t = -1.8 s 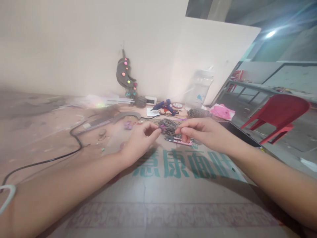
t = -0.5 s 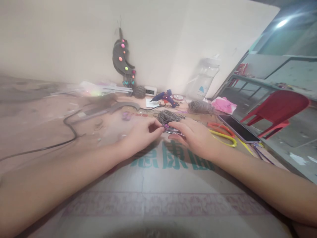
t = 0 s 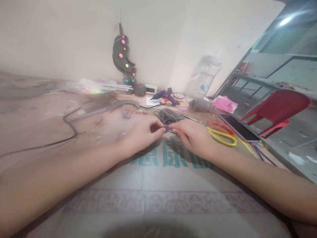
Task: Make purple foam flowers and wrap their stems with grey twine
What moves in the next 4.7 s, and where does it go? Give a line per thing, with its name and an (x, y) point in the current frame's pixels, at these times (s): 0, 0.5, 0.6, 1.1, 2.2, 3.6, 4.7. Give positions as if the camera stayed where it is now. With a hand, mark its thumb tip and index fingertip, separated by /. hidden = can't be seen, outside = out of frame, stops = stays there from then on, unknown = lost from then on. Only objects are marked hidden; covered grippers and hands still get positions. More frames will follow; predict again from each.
left hand: (165, 129)/(164, 133) (168, 129)/(169, 133) (168, 130)/(170, 132) (168, 130)/(170, 134) (168, 130)/(170, 134) (167, 127)/(168, 134) (170, 128)/(169, 129)
right hand: (175, 131)/(170, 130) (172, 126)/(175, 128) (172, 126)/(175, 128) (172, 126)/(170, 126) (170, 129)/(169, 131) (168, 125)/(173, 127) (167, 127)/(171, 129)

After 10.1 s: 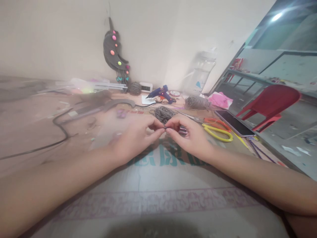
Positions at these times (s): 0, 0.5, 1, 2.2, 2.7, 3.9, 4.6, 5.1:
left hand: (163, 129)/(162, 131) (164, 131)/(162, 132) (162, 128)/(162, 131) (164, 130)/(162, 133) (162, 128)/(161, 133) (163, 126)/(163, 131) (162, 125)/(161, 131) (162, 122)/(160, 132)
right hand: (167, 130)/(167, 129) (169, 128)/(168, 130) (169, 124)/(166, 122) (170, 129)/(169, 130) (179, 116)/(180, 117) (167, 127)/(167, 134) (171, 121)/(169, 130) (168, 126)/(168, 131)

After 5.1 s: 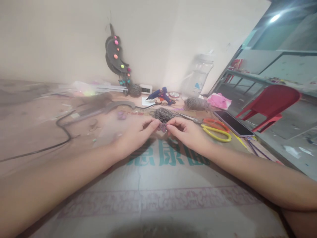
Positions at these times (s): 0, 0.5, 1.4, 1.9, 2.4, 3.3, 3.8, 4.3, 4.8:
left hand: (161, 123)/(160, 133) (161, 126)/(160, 133) (160, 123)/(160, 130) (162, 126)/(161, 130) (160, 125)/(159, 127) (160, 123)/(157, 125) (162, 128)/(161, 129) stops
right hand: (167, 127)/(167, 131) (166, 129)/(165, 132) (163, 131)/(163, 131) (164, 129)/(167, 130) (163, 134)/(164, 137) (174, 120)/(171, 120) (167, 126)/(166, 129) stops

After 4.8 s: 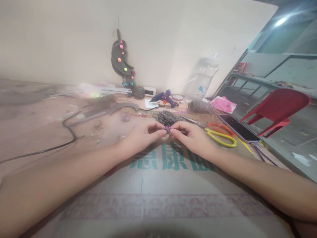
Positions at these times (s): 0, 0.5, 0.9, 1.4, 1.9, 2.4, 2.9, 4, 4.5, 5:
small purple foam flower: (168, 130) (164, 124) (166, 126) (166, 127) (167, 127) (168, 127) (165, 125) (161, 124) stops
blue hot glue gun: (164, 97) (164, 97) (164, 97) (164, 97) (164, 97) (164, 95) (187, 99) (189, 126) stops
left hand: (167, 132)/(166, 134) (162, 126)/(162, 129) (163, 128)/(164, 133) (164, 129)/(163, 133) (163, 129)/(163, 132) (164, 130)/(164, 132) (162, 126)/(160, 129) (160, 125)/(158, 128) stops
right hand: (170, 129)/(170, 134) (170, 134)/(168, 125) (170, 135)/(167, 136) (181, 131)/(181, 126) (180, 107)/(178, 101) (162, 102)/(164, 101) (180, 107)/(180, 108) (180, 132)/(183, 131) (181, 132)/(185, 132) (180, 132)/(186, 132)

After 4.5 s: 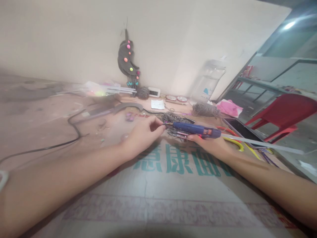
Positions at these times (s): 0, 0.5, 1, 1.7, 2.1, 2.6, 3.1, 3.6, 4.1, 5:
blue hot glue gun: (197, 130) (197, 130) (197, 129) (198, 128) (197, 128) (197, 129) (195, 126) (189, 92) (169, 97) (171, 98)
right hand: (186, 134)/(190, 135) (185, 134)/(191, 134) (186, 134)/(190, 133) (185, 132)/(187, 131) (185, 133)/(188, 131) (185, 134)/(191, 134) (186, 129)/(190, 130) (183, 100)/(184, 98) (169, 103)/(171, 104) (175, 131)/(173, 121)

